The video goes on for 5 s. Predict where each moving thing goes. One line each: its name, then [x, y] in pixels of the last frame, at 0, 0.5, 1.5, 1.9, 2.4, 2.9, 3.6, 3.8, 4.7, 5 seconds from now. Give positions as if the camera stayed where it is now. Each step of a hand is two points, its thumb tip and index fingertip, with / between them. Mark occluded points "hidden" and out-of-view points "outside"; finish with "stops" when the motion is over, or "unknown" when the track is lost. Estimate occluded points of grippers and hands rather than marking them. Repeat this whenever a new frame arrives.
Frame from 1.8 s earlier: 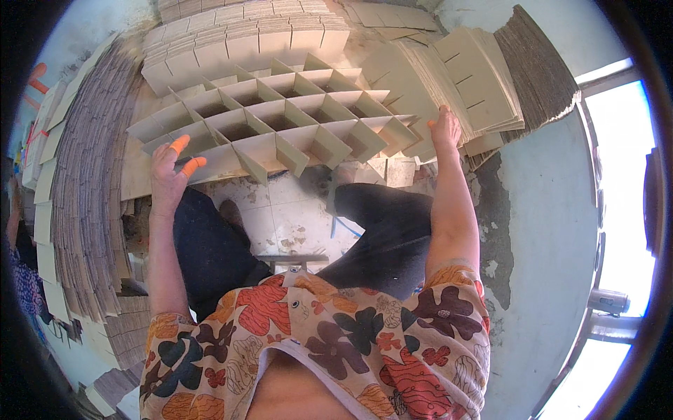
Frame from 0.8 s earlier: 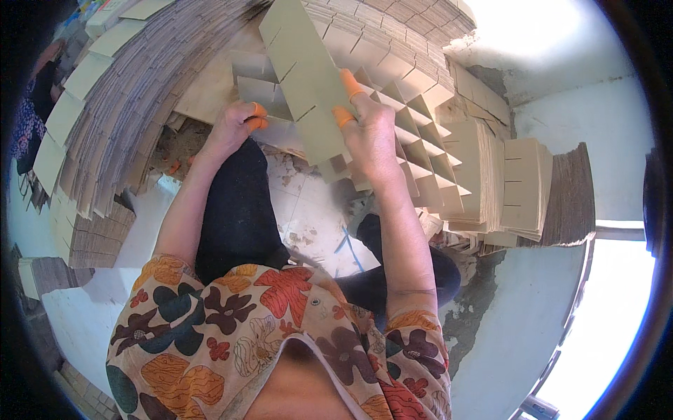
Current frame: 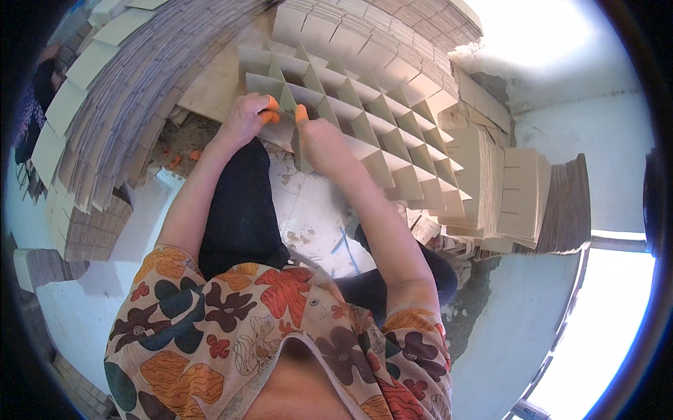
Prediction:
cardboard divider grid: [352, 124] [351, 123] [296, 70] [72, 82] outside outside hidden hidden hidden hidden
short slotted cardboard strip: [461, 176] [461, 176] [461, 176] [461, 176] [461, 176] [461, 176] [501, 141] [489, 115] [463, 105] [458, 104]
long slotted cardboard strip: hidden hidden hidden hidden hidden hidden [383, 65] [383, 65] [388, 76] [401, 96]
left hand: [273, 118]/[274, 109] [282, 128]/[297, 87] [284, 81]/[313, 66] [116, 55]/[119, 44] [166, 35]/[168, 16] [280, 100]/[282, 90] [381, 82]/[385, 68] [414, 84]/[423, 71] [422, 97]/[425, 97] [434, 127]/[438, 125]
right hand: [308, 137]/[306, 133] [379, 93]/[403, 79] [421, 140]/[425, 120] [479, 195]/[484, 185] [470, 207]/[482, 208] [461, 208]/[479, 209] [503, 169]/[513, 170] [487, 150]/[493, 153] [454, 140]/[477, 128] [443, 142]/[462, 131]

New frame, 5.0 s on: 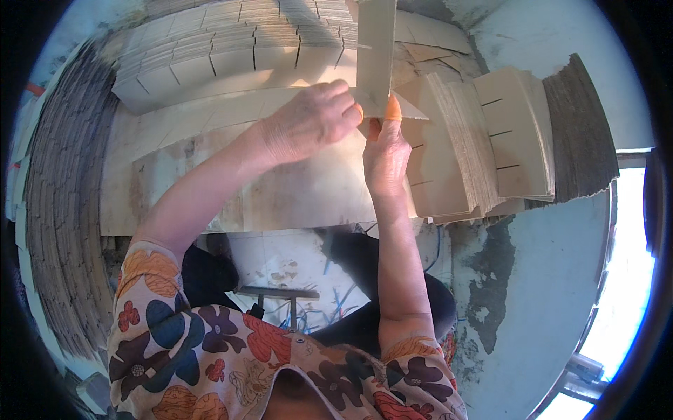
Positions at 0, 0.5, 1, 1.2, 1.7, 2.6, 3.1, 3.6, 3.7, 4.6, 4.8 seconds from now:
short slotted cardboard strip: [375, 58] [378, 50] [373, 56] [369, 56] [361, 62] [361, 63] [354, 66] [361, 73] [358, 85] stops
long slotted cardboard strip: [263, 113] [293, 130] [291, 134] [289, 138] [283, 147] [286, 154] [284, 157] [283, 163] [284, 167] [280, 173] [278, 175]
long slotted cardboard strip: hidden [229, 71] [232, 75] [229, 76] [238, 92] [224, 80] [227, 80] [246, 98] [247, 106] [274, 121] [271, 124]
left hand: [343, 119]/[347, 114] [308, 51]/[308, 38] [309, 54]/[307, 53] [304, 52]/[306, 51] [309, 67]/[315, 66] [302, 59]/[303, 56] [311, 63]/[310, 61] [326, 80]/[331, 77] [327, 90]/[330, 85] [297, 50]/[298, 48] [297, 52]/[297, 52]
right hand: [374, 125]/[395, 97] [368, 132]/[386, 111] [370, 137]/[386, 110] [370, 140]/[386, 109] [372, 141]/[392, 103] [368, 143]/[390, 107] [364, 143]/[388, 107] [369, 158]/[387, 115] [368, 166]/[383, 122] [364, 170]/[379, 132] [363, 173]/[382, 133]

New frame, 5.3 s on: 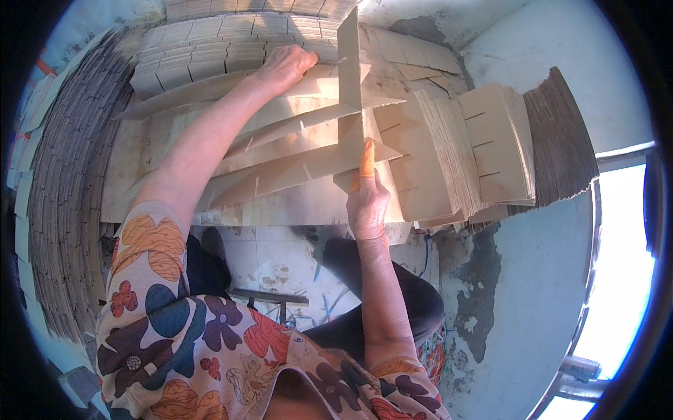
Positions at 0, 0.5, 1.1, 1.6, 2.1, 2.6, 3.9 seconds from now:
short slotted cardboard strip: [350, 100] [363, 119] [357, 137] [357, 157] [359, 164] stops
long slotted cardboard strip: [282, 174] [286, 196] [274, 207] [273, 203] [284, 197] [276, 197] [257, 205]
long slotted cardboard strip: [279, 130] [282, 146] [275, 159] [276, 165] [232, 171] stops
long slotted cardboard strip: [237, 86] [255, 90] [251, 117] [254, 130] stops
left hand: [303, 68]/[303, 66] [313, 73]/[313, 72] [312, 111]/[309, 103] [304, 169]/[294, 145] [277, 206]/[271, 182] [273, 207]/[267, 186] [268, 204]/[265, 196]
right hand: [362, 180]/[374, 140] [368, 201]/[381, 158] [380, 204]/[383, 167] [375, 210]/[376, 189] [429, 177]/[445, 165] [426, 183]/[430, 170] [456, 170]/[465, 167]

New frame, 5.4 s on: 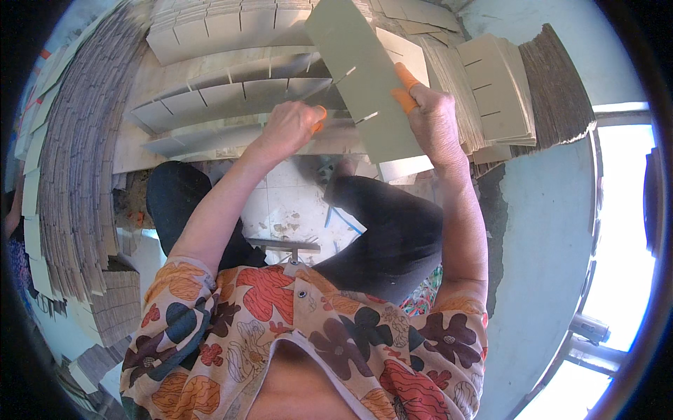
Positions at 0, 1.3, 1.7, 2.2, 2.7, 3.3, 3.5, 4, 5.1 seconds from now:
short slotted cardboard strip: [365, 82] [349, 78] [340, 89] [328, 91] stops
short slotted cardboard strip: hidden hidden hidden [404, 95] [434, 82] [320, 69] [317, 70] [307, 84] [283, 96]
left hand: [320, 127]/[317, 119] [268, 55]/[264, 55] [272, 57]/[270, 51] [269, 53]/[265, 42] [242, 97]/[231, 80] [279, 130]/[276, 119] [280, 128]/[277, 120] [280, 127]/[278, 125] [307, 141]/[312, 106]
right hand: [402, 96]/[403, 84] [381, 101]/[382, 91] [365, 108]/[360, 96] [415, 91]/[440, 74] [458, 95]/[458, 96] [341, 70]/[345, 32] [335, 73]/[338, 36] [322, 83]/[313, 55] [413, 112]/[419, 109]

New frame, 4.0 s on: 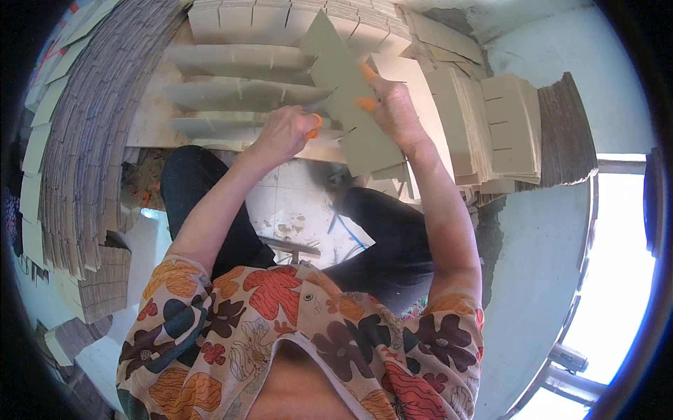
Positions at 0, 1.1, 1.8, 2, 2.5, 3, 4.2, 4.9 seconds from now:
short slotted cardboard strip: [352, 97] [333, 104] stops
short slotted cardboard strip: hidden [412, 124] [455, 108] [418, 84] [310, 79] [367, 57] [303, 86] [295, 103]
short slotted cardboard strip: hidden hidden hidden hidden [254, 63] [233, 85] [197, 110] [196, 109]
left hand: [313, 131]/[311, 129] [336, 149]/[346, 117] [268, 122]/[263, 96] [275, 123]/[271, 98] [257, 86]/[265, 84] [202, 85]/[201, 82] [168, 117]/[170, 113] [171, 112]/[173, 109]
right hand: [362, 97]/[358, 68] [435, 138]/[440, 135] [484, 128]/[482, 126] [461, 101]/[456, 94] [387, 79]/[377, 80] [392, 69]/[406, 56] [314, 95]/[311, 62] [292, 102]/[304, 84]

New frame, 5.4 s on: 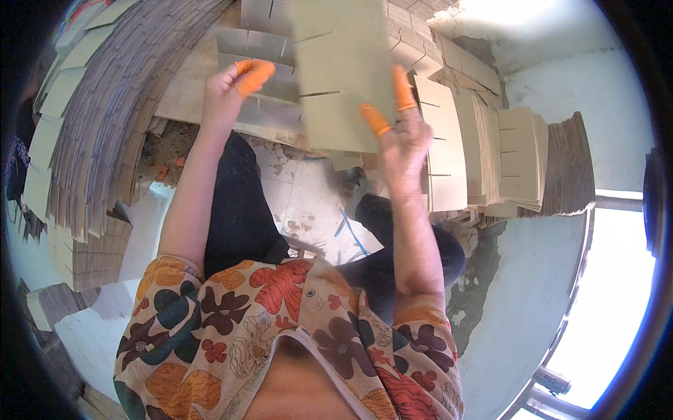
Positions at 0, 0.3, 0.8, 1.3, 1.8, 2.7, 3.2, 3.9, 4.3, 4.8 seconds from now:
long slotted cardboard strip: [284, 115] [300, 120] [298, 121] [295, 119] [301, 120] [305, 123] [318, 127] [312, 128] [312, 128] [280, 124]
short slotted cardboard strip: [342, 68] [337, 68] [325, 74] [321, 66] [300, 75] [300, 95] [302, 97] [302, 97] [302, 97] hidden
short slotted cardboard strip: hidden hidden hidden hidden hidden [446, 142] [440, 145] [458, 145] [394, 85] [280, 60]
left hand: [263, 73]/[263, 66] [284, 114]/[284, 101] [283, 111]/[280, 104] [283, 112]/[282, 105] [284, 111]/[283, 104] [287, 118]/[286, 110] [281, 118]/[279, 105] [280, 113]/[276, 96] [243, 107]/[241, 87] [247, 107]/[244, 103]
right hand: [363, 113]/[398, 70] [361, 106]/[380, 65] [345, 100]/[358, 62] [344, 104]/[350, 78] [323, 112]/[321, 99] [328, 127]/[333, 110] [451, 155]/[462, 152] [485, 151]/[484, 156] [436, 92]/[444, 70] [299, 51]/[300, 29]

